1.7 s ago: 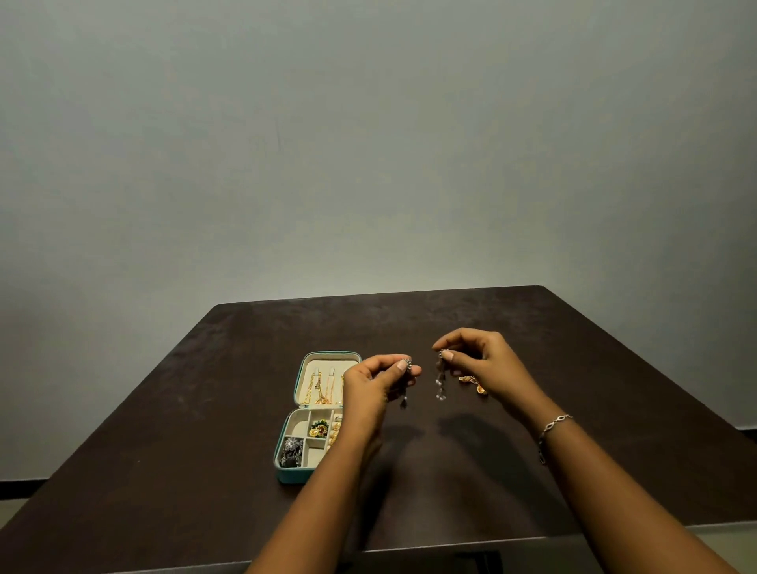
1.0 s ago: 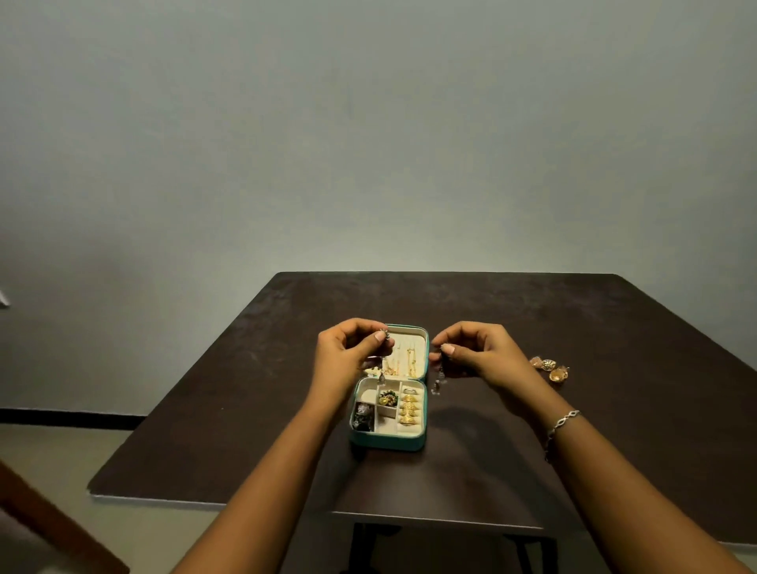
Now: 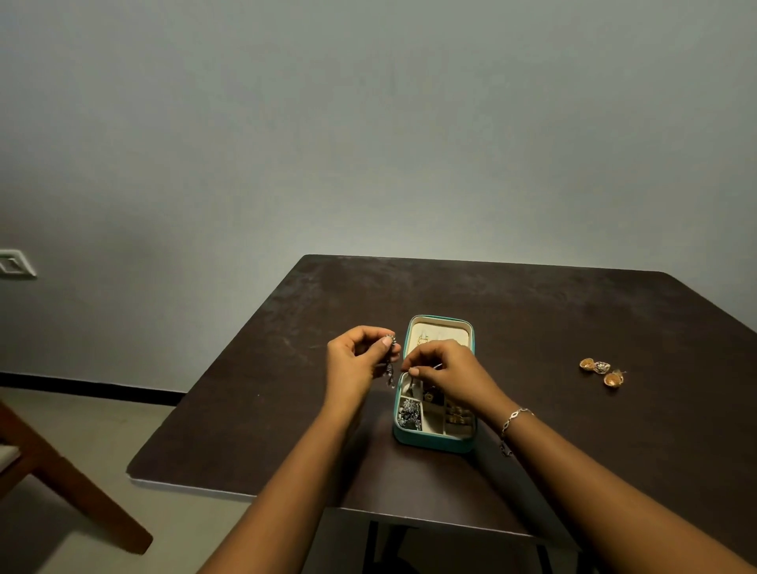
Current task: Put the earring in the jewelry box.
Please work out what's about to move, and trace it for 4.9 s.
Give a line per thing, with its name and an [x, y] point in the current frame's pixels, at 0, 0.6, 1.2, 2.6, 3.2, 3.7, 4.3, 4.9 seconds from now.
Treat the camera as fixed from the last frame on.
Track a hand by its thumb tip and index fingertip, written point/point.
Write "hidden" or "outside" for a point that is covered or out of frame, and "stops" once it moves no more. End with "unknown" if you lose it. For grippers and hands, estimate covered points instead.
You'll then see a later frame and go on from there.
silver dangling earring: [390, 362] [395, 364] [413, 368] [414, 385] stops
gold and amber drop earring: [594, 366] [594, 366] [594, 366] [594, 366] [596, 362] [597, 362] [600, 365] [526, 363]
gold and amber drop earring: [614, 379] [614, 379] [614, 379] [614, 379] [606, 377] [615, 382] [626, 384] [554, 377]
left hand: [390, 339]/[396, 336] [393, 343]/[400, 339] [412, 350]/[421, 345] [579, 386]/[583, 389] [588, 353]/[593, 340] [596, 361]/[595, 358] [610, 370]/[614, 361] [543, 365]/[543, 358]
right hand: [409, 370]/[401, 369] [412, 364]/[407, 362] [502, 367]/[496, 372] [631, 381]/[632, 374] [609, 377]/[600, 368] [614, 378]/[612, 376] [614, 374]/[620, 368] [544, 367]/[542, 360]

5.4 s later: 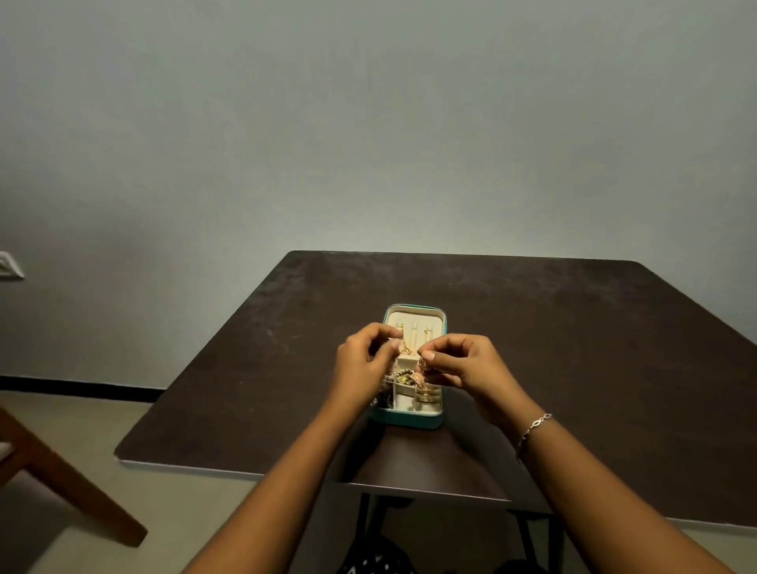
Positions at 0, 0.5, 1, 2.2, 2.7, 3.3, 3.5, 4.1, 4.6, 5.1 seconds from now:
gold and amber drop earring: [401, 352] [367, 358] [368, 363] [394, 356] [407, 384] [403, 392] [401, 397] stops
gold and amber drop earring: [420, 373] [399, 393] [396, 395] hidden [402, 408] stops
left hand: [397, 343]/[403, 338] [364, 342]/[374, 335] [367, 345]/[376, 339] [412, 369]/[405, 332] [402, 385]/[400, 377] [399, 383]/[399, 374] [398, 379]/[395, 370] [394, 384]/[395, 372] stops
right hand: [423, 358]/[420, 356] [394, 383]/[396, 382] [390, 377]/[396, 384] [403, 368]/[401, 366] [420, 378]/[408, 372] [415, 387]/[402, 379] [418, 389]/[405, 381] [410, 401]/[392, 385] [416, 400]/[398, 394] [417, 411]/[405, 406]

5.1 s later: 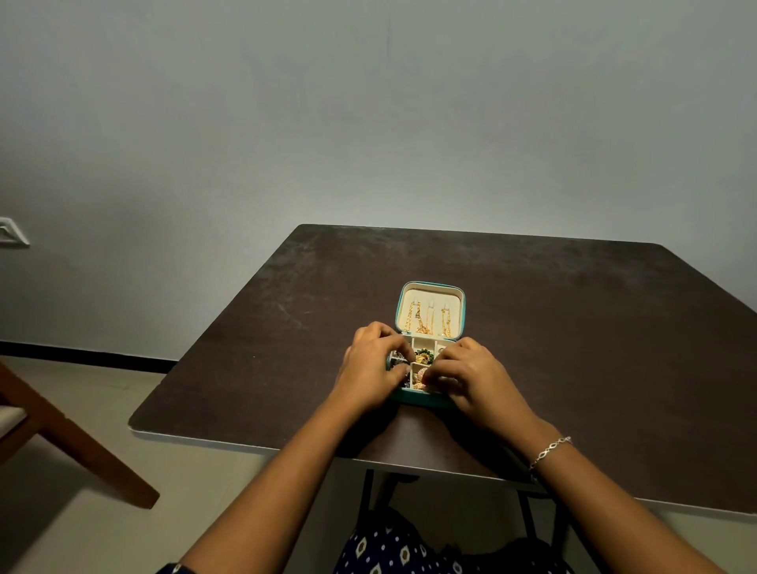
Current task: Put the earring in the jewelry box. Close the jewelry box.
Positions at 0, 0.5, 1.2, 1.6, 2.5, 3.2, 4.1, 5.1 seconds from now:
teal jewelry box: [427, 356] [427, 356] [427, 356] [427, 356] [505, 340] [508, 339] [512, 344] [512, 352]
gold and amber drop earring: [421, 380] [420, 378] [519, 352] [519, 352] [519, 352] [519, 352] [519, 352] hidden
left hand: [410, 362]/[414, 354] [383, 337]/[391, 328] [393, 310]/[414, 317] [456, 295]/[469, 307] [474, 323]/[469, 302] [462, 290]/[489, 302] [457, 295]/[474, 292] [483, 316]/[484, 307]
right hand: [436, 389]/[424, 383] [448, 395]/[428, 391] [484, 319]/[445, 327] [540, 306]/[502, 321] [534, 328]/[532, 310] [567, 297]/[538, 306] [575, 308]/[539, 306] [547, 341]/[540, 327]

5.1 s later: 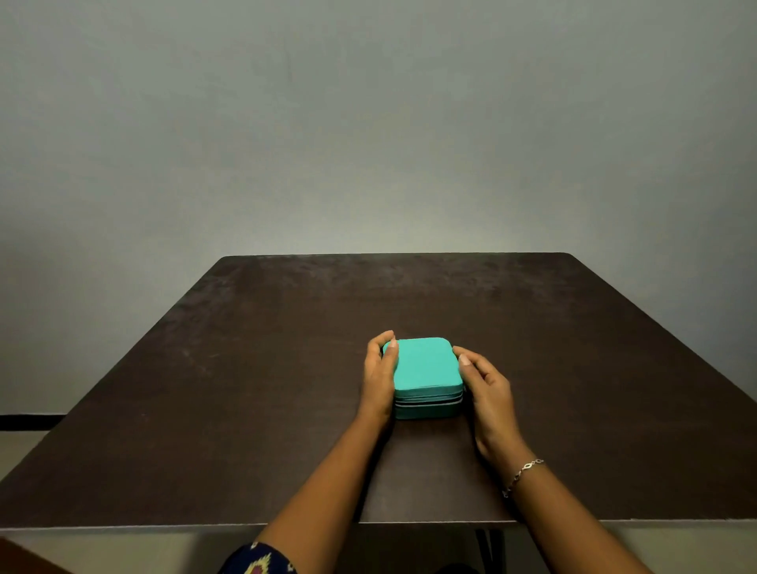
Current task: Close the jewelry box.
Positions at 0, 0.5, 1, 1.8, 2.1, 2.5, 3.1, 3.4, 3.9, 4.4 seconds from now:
left hand: [394, 343]/[396, 333] [386, 360]/[408, 347] [380, 354]/[398, 349] [367, 357]/[373, 359] [366, 385]/[372, 391] [394, 411]/[397, 410] [421, 370]/[403, 335] [426, 378]/[405, 337] stops
right hand: [455, 364]/[447, 350] [412, 412]/[432, 352] [418, 413]/[437, 350] [419, 409]/[436, 351] [419, 409]/[436, 351] [419, 410]/[436, 352] [415, 421]/[418, 418] [395, 406]/[405, 409] [391, 406]/[404, 402] [399, 400]/[407, 400]

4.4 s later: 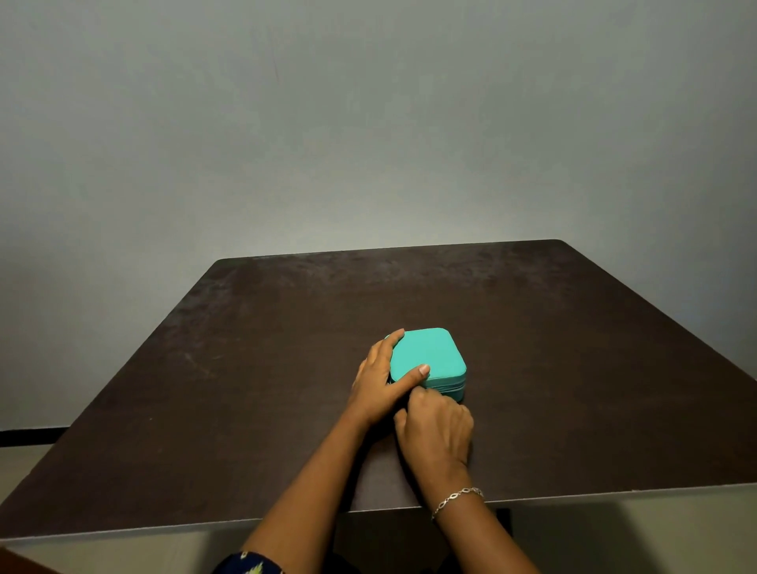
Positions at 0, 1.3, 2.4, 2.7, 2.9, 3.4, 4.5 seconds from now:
teal jewelry box: [428, 366] [427, 367] [426, 369] [423, 367] [423, 368] [410, 333] [395, 301]
left hand: [430, 366]/[407, 329] [429, 371]/[407, 331] [430, 369]/[388, 324] [422, 353]/[381, 326] [388, 345]/[383, 342] [380, 304]/[397, 309] [401, 320]/[370, 290]
right hand: [403, 391]/[410, 391] [481, 370]/[482, 370] [446, 332]/[442, 335] [450, 332]/[438, 338] [454, 347]/[435, 347] [440, 314]/[425, 307] [405, 313]/[425, 290]

